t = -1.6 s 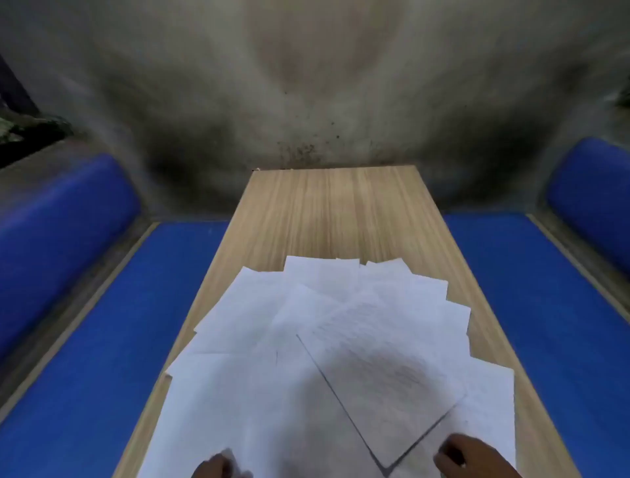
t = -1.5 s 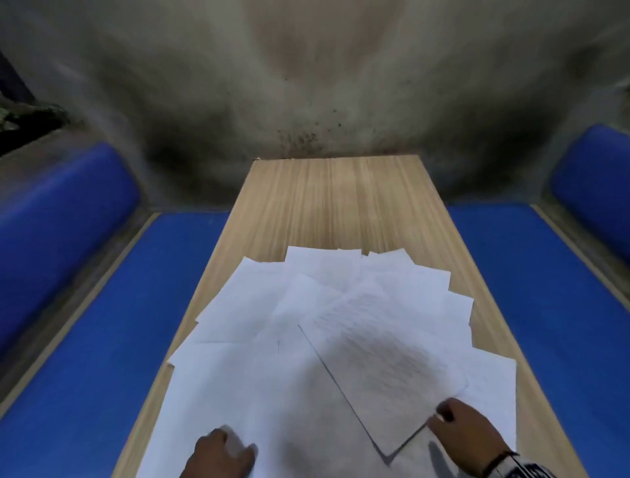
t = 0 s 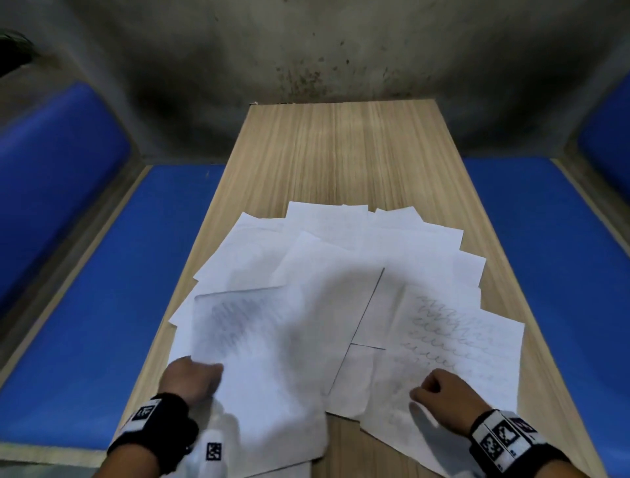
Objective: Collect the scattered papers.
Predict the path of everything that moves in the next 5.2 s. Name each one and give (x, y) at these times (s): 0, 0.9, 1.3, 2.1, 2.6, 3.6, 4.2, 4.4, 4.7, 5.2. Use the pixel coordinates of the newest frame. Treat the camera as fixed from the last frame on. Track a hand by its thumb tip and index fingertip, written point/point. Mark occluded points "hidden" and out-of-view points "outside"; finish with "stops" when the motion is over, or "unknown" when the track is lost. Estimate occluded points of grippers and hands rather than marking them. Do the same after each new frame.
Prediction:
stack of white papers: (256, 375) (241, 378) (245, 386) (263, 394) (275, 379) (272, 396) stops
paper sheet with looped handwriting: (443, 375) (431, 371) (378, 350) (314, 252) (295, 372) (279, 395) stops
few blank white sheets: hidden hidden hidden hidden hidden (414, 272) (401, 308) (413, 307) (418, 317) (438, 243)
left hand: (227, 368)/(214, 383) (203, 382)/(200, 381) (215, 384)/(213, 362) (218, 393)/(209, 365) (223, 384)/(227, 394) (235, 396)/(230, 391) stops
right hand: (409, 394)/(424, 397) (482, 350)/(481, 352) (417, 297)/(406, 302) (348, 240)/(359, 224) (325, 330)/(324, 330) (489, 249)/(480, 263) (429, 298)/(434, 294) (449, 305)/(463, 312) (451, 326)/(458, 327) (503, 229)/(498, 206)

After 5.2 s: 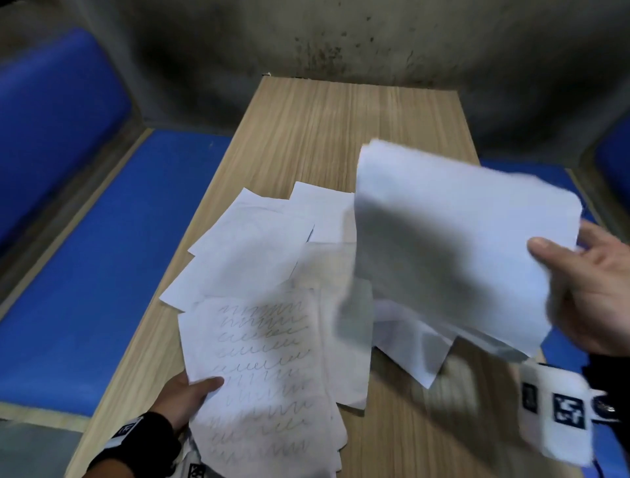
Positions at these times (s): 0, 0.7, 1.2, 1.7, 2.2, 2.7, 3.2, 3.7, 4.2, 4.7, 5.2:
stack of white papers: (261, 379) (256, 387) (266, 382) (308, 386) (294, 367) (292, 363) (292, 366) (291, 363) (291, 365) (291, 361) (292, 367)
few blank white sheets: (458, 246) (326, 319) (380, 257) (318, 335) (294, 363) hidden hidden hidden hidden hidden hidden
fanned bunch of blank white sheets: hidden hidden hidden hidden (360, 250) (365, 244) (383, 250) (423, 267) (402, 259) (401, 259) (510, 172)
left hand: (224, 381)/(220, 372) (224, 381)/(220, 374) (224, 382)/(223, 372) (248, 361)/(257, 364) (254, 379)/(251, 375) (258, 375)/(252, 366) (256, 377)/(254, 366) (253, 378)/(252, 366) (255, 377)/(252, 364) (258, 376)/(249, 364) (259, 375)/(248, 369)
right hand: (533, 241)/(530, 215) (374, 299)/(386, 298) (414, 259)/(410, 257) (365, 325)/(354, 324) (362, 280)/(367, 287) (398, 252)/(407, 263) (408, 274)/(423, 271) (436, 291)/(441, 307) (406, 313)/(413, 314) (416, 290)/(417, 292) (552, 227)/(550, 226)

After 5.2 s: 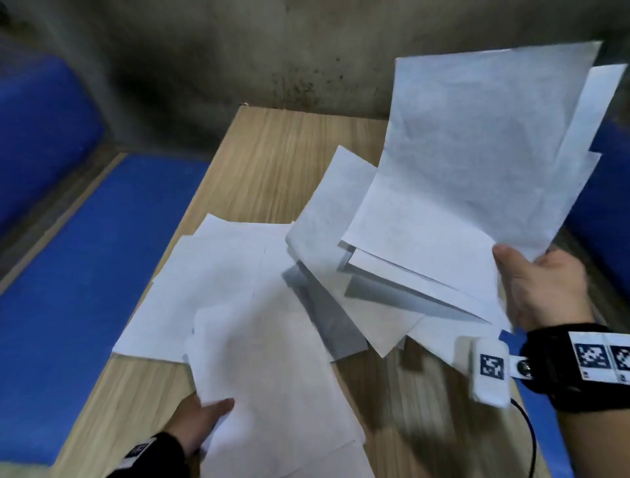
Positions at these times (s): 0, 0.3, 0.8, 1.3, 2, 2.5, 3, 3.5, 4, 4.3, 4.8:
stack of white papers: (274, 389) (266, 413) (282, 407) (276, 432) (278, 399) (274, 392) (276, 392) (280, 390) (284, 398) (278, 405) (294, 388)
fanned bunch of blank white sheets: (463, 197) (401, 290) (374, 308) (318, 315) (278, 394) hidden hidden hidden hidden hidden hidden
bunch of blank white sheets: hidden hidden hidden hidden (361, 275) (348, 264) (325, 256) (390, 267) (450, 188) (398, 241) (304, 366)
few blank white sheets: hidden hidden hidden hidden hidden hidden hidden (285, 255) (307, 256) stops
left hand: (240, 400)/(228, 395) (233, 396)/(242, 394) (244, 391)/(235, 385) (238, 381)/(230, 381) (237, 395)/(231, 393) (236, 398)/(231, 391) (240, 391)/(233, 393) (234, 396)/(231, 383) (242, 394)/(239, 382) (240, 395)/(238, 387) (230, 376)/(231, 379)
right hand: (499, 243)/(499, 242) (443, 333)/(443, 326) (425, 346)/(424, 359) (370, 332)/(378, 342) (378, 318)/(390, 315) (360, 314)/(357, 314) (322, 307)/(331, 301) (404, 295)/(405, 294) (490, 235)/(496, 249) (429, 284)/(428, 289) (356, 365)/(355, 375)

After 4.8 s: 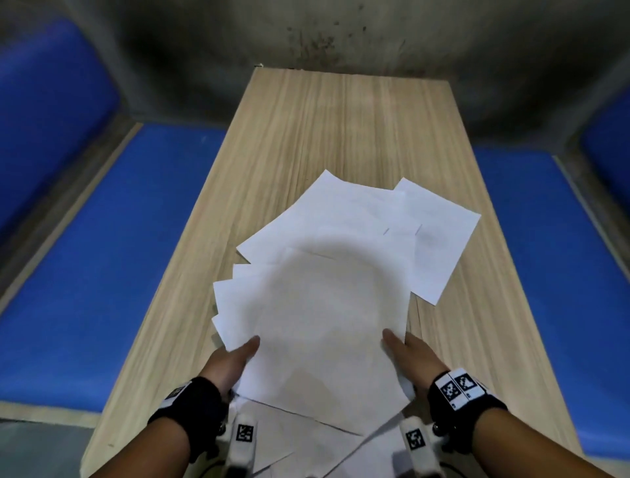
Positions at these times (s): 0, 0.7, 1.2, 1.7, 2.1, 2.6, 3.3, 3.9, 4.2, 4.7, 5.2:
stack of white papers: (320, 350) (304, 353) (304, 350) (301, 344) (303, 342) (301, 340) (306, 338) (311, 353) (312, 349) (307, 351) (310, 341)
bunch of blank white sheets: (330, 330) (309, 348) hidden hidden hidden hidden hidden hidden hidden hidden hidden
few blank white sheets: (335, 217) (335, 217) (328, 215) (317, 208) (308, 213) (301, 208) (426, 142) (318, 327) (317, 323) (352, 314) (322, 330)
left hand: (258, 338)/(258, 341) (264, 348)/(262, 346) (261, 349)/(261, 350) (261, 350)/(263, 350) (261, 349)/(261, 348) (261, 352)/(260, 349) (265, 351)/(261, 348) (264, 351)/(274, 351) (257, 346)/(255, 357) (254, 346)/(259, 346) (275, 352)/(266, 345)
right hand: (382, 329)/(380, 339) (379, 308)/(385, 324) (353, 244)/(385, 260) (349, 244)/(351, 249) (363, 214)/(370, 241) (335, 230)/(335, 230) (447, 183)/(445, 179) (374, 343)/(381, 352) (384, 316)/(392, 328) (387, 377)/(393, 381) (329, 357)/(347, 385)

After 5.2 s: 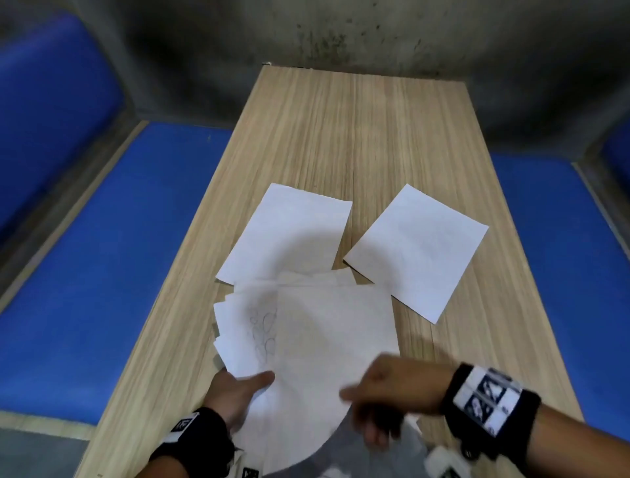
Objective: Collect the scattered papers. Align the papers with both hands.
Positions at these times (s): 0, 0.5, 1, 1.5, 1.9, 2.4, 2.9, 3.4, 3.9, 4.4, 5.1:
stack of white papers: (315, 365) (304, 359) (289, 356) (315, 356) (314, 359) (315, 360) (317, 365) (329, 377) (311, 370) (322, 378) (327, 387)
blank white paper sheet: (290, 235) (285, 233) (281, 235) (393, 241) (402, 245) (405, 245) (405, 237) (350, 373) hidden hidden hidden
blank white paper sheet: (418, 249) (418, 249) (418, 249) (418, 249) (418, 249) (439, 218) (443, 226) (374, 391) hidden hidden hidden
left hand: (278, 377)/(268, 368) (269, 378)/(264, 367) (268, 382)/(263, 365) (273, 381)/(264, 361) (270, 375)/(266, 367) (268, 375)/(264, 366) (275, 377)/(266, 366) (272, 377)/(272, 371) (271, 374)/(270, 356) (257, 382)/(264, 388) (287, 370)/(289, 367)
right hand: (337, 399)/(357, 431) (319, 240)/(348, 230) (318, 240)/(320, 236) (420, 243)/(423, 244) (411, 281)/(426, 274) (420, 277)/(427, 277) (438, 233)/(437, 242) (405, 371)/(397, 364) (370, 347)/(376, 325) (391, 378)/(397, 400) (395, 357)/(387, 359)

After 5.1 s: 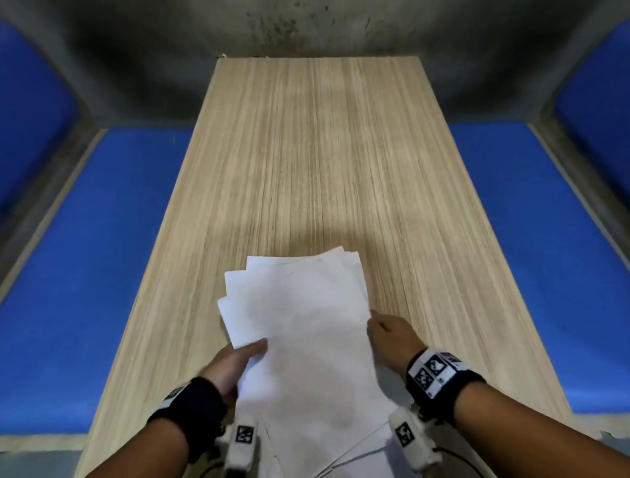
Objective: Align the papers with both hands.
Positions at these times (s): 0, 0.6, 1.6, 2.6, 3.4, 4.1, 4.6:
stack of white papers: (310, 355) (321, 349) (343, 171) (351, 226) (337, 312) (337, 261) (340, 215)
left hand: (270, 344)/(272, 342) (290, 364)/(291, 347) (257, 215)/(259, 213) (293, 246)/(296, 246) (240, 308)/(250, 319) (253, 273)/(253, 262) (246, 242)/(244, 243)
right hand: (370, 318)/(364, 322) (369, 355)/(358, 342) (427, 203)/(427, 220) (390, 242)/(386, 247) (392, 344)/(394, 340) (408, 274)/(413, 263) (425, 234)/(427, 237)

